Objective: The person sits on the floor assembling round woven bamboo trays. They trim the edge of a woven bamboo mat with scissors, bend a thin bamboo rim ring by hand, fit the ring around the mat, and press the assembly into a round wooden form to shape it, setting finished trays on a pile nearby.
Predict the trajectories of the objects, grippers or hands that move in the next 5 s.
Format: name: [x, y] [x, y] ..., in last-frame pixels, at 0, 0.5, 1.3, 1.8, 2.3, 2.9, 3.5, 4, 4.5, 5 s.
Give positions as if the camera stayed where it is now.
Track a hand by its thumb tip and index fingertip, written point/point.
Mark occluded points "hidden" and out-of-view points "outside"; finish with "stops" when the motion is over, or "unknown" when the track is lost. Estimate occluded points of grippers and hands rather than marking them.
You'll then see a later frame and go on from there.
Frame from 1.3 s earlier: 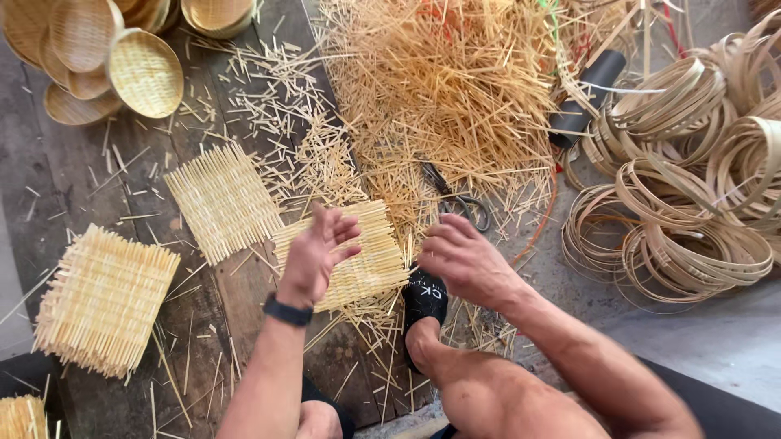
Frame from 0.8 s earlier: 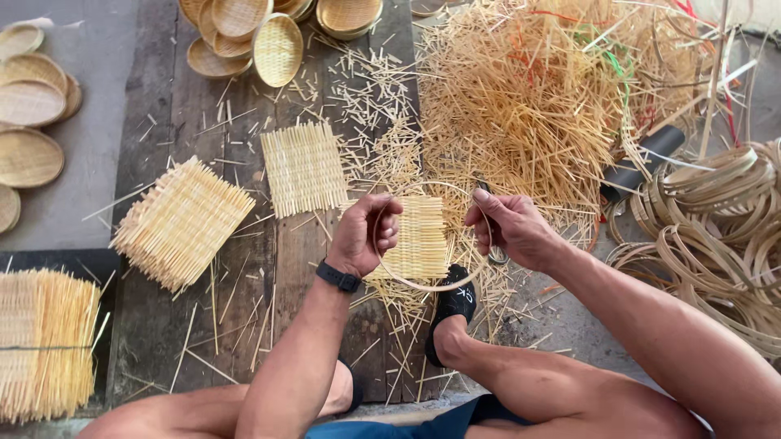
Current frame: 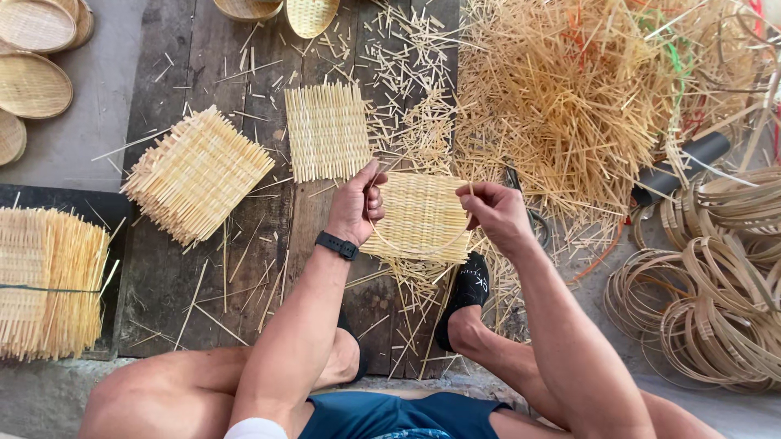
thin bamboo rim ring: [422, 207] [413, 223] [414, 222] [416, 218] [423, 226] [401, 249] [416, 230] hidden hidden hidden
woven bamboo mat: [417, 217] [417, 217] [417, 217] [417, 217] [428, 219] [403, 249] [417, 230] stops
large metal scissors: [526, 210] [526, 210] [526, 210] [526, 210] [526, 210] [526, 210] [526, 210] [511, 221] [499, 250] [477, 256]
left hand: [371, 165]/[378, 182] [377, 215]/[373, 210] [379, 211]/[376, 208] [381, 204]/[377, 201] [415, 192]/[417, 188] [398, 205]/[398, 207] [418, 216]/[411, 198] [408, 251]/[391, 220] [426, 242]/[420, 197] [423, 253]/[413, 204]
right hand: [461, 196]/[461, 194] [448, 219]/[453, 213] [448, 220]/[452, 217] [450, 214]/[452, 212] [391, 261]/[396, 218] [413, 206]/[412, 207] [531, 215]/[527, 223] [509, 249]/[531, 233] [481, 261]/[489, 263] [463, 263]/[481, 275]

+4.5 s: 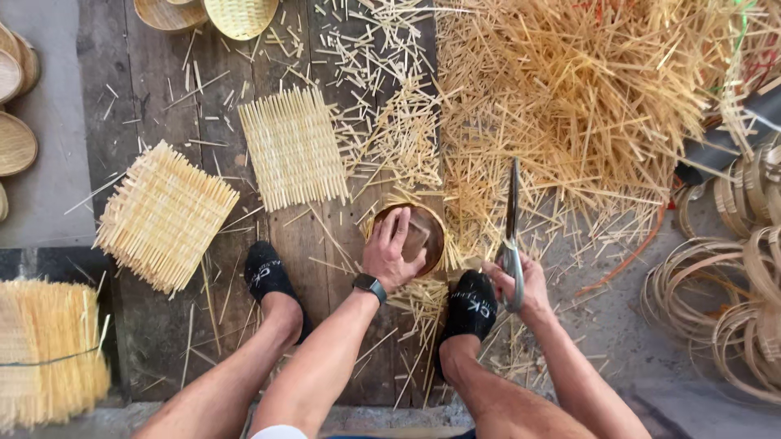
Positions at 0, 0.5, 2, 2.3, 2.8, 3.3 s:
large metal scissors: [511, 244] [486, 254] [476, 229] [468, 227] [479, 231] [477, 230]
left hand: [422, 250]/[406, 203] [420, 262]/[399, 211] [413, 271]/[422, 220] [396, 270]/[430, 229] [417, 273]/[413, 222] [419, 274]/[408, 223]
right hand: [488, 265]/[499, 263] [466, 271]/[490, 279] [493, 238]/[508, 227] [487, 239]/[502, 217] [499, 239]/[507, 218] [503, 239]/[509, 229]

